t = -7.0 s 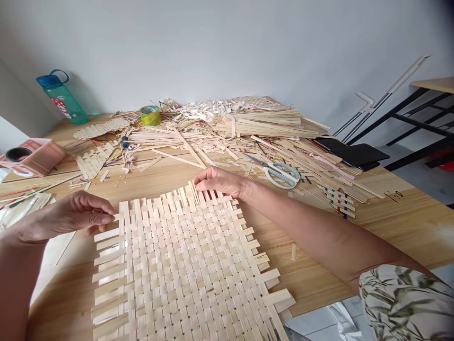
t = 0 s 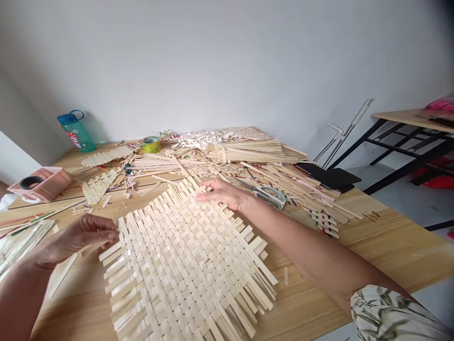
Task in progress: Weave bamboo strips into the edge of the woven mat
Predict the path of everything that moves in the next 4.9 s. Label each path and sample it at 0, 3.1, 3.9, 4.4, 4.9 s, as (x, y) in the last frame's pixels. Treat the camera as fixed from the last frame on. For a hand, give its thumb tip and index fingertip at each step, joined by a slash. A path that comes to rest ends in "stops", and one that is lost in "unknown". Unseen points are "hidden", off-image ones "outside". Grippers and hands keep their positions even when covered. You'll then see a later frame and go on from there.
large woven bamboo mat: (183, 260) (192, 282) (193, 271) (193, 269) (206, 306)
left hand: (119, 234)/(110, 248) (99, 267)/(100, 282) (111, 237)/(110, 236) (171, 219)/(162, 217) (148, 253)/(138, 253)
right hand: (195, 203)/(193, 194) (193, 211)/(191, 202) (192, 211)/(188, 199) (193, 207)/(187, 193) (174, 260)/(169, 235)

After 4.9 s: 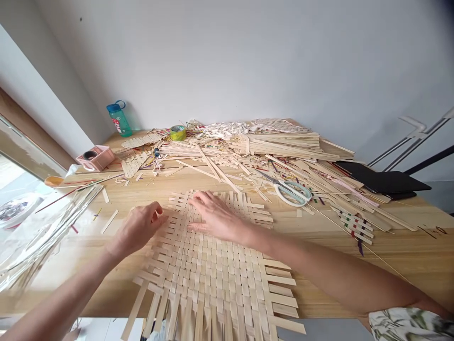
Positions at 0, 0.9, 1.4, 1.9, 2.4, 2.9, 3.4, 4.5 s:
large woven bamboo mat: (211, 265) (208, 255) (207, 252) (206, 251) (207, 249) (202, 247) (194, 249) (192, 247)
left hand: (169, 216)/(161, 215) (178, 192)/(167, 198) (177, 197)/(168, 204) (175, 196)/(165, 202) (170, 194)/(167, 196) (167, 237)/(173, 223) (167, 230)/(173, 224) (175, 200)/(174, 198)
right hand: (189, 227)/(186, 207) (180, 228)/(184, 195) (180, 230)/(184, 196) (181, 230)/(183, 198) (184, 216)/(189, 190) (206, 203)/(210, 191) (198, 196)/(199, 182) (193, 212)/(198, 191)

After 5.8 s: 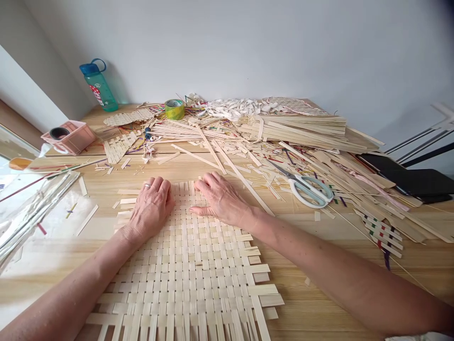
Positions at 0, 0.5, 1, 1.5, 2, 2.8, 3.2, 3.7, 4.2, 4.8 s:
left hand: (169, 193)/(170, 197) (170, 192)/(172, 195) (171, 194)/(176, 197) (170, 199)/(179, 200) (172, 198)/(180, 200) (171, 201)/(180, 201) (172, 201)/(181, 201) (140, 198)/(147, 197) (146, 197)/(154, 197) (150, 196)/(155, 198)
right hand: (188, 210)/(199, 194) (189, 208)/(197, 193) (199, 201)/(202, 190) (183, 207)/(188, 196) (183, 206)/(188, 195) (183, 207)/(189, 197) (186, 206)/(188, 199) (185, 201)/(184, 195) (168, 204)/(164, 199) (166, 205)/(165, 197)

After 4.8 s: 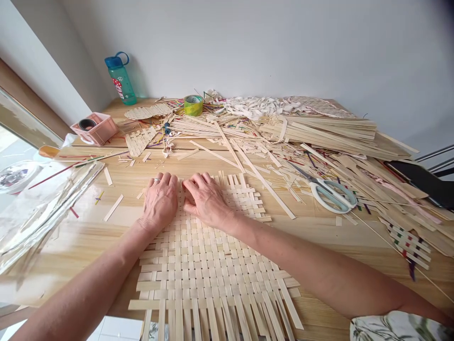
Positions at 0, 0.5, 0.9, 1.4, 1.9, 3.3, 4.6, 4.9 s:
left hand: (171, 189)/(175, 191) (170, 188)/(176, 192) (170, 188)/(175, 192) (164, 186)/(169, 189) (171, 187)/(175, 191) (140, 176)/(147, 170) (186, 200)/(198, 192) (187, 195)/(188, 201)
right hand: (186, 199)/(185, 191) (184, 198)/(185, 192) (185, 199)/(184, 192) (191, 195)/(186, 192) (190, 196)/(185, 193) (214, 167)/(206, 167) (214, 201)/(221, 186) (230, 193)/(231, 184)

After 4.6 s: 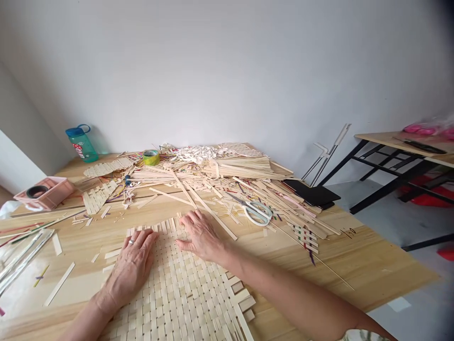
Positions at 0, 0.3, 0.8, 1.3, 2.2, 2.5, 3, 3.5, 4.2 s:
large woven bamboo mat: (174, 289) (173, 295) (172, 279) (159, 295) (164, 298) (162, 301) (163, 293) (161, 293) (162, 299)
left hand: (148, 250)/(159, 238) (144, 246)/(147, 251) (123, 265)/(123, 272) (122, 245)/(126, 249) (140, 242)/(148, 236) (143, 242)/(151, 236) (144, 241)/(151, 239) (145, 241)/(151, 242) (152, 240)/(157, 240)
right hand: (175, 244)/(180, 227) (187, 232)/(186, 224) (201, 227)/(202, 230) (192, 243)/(190, 245) (174, 236)/(173, 230) (175, 235)/(175, 230) (176, 233)/(175, 230) (177, 233)/(176, 233) (174, 234)/(167, 232)

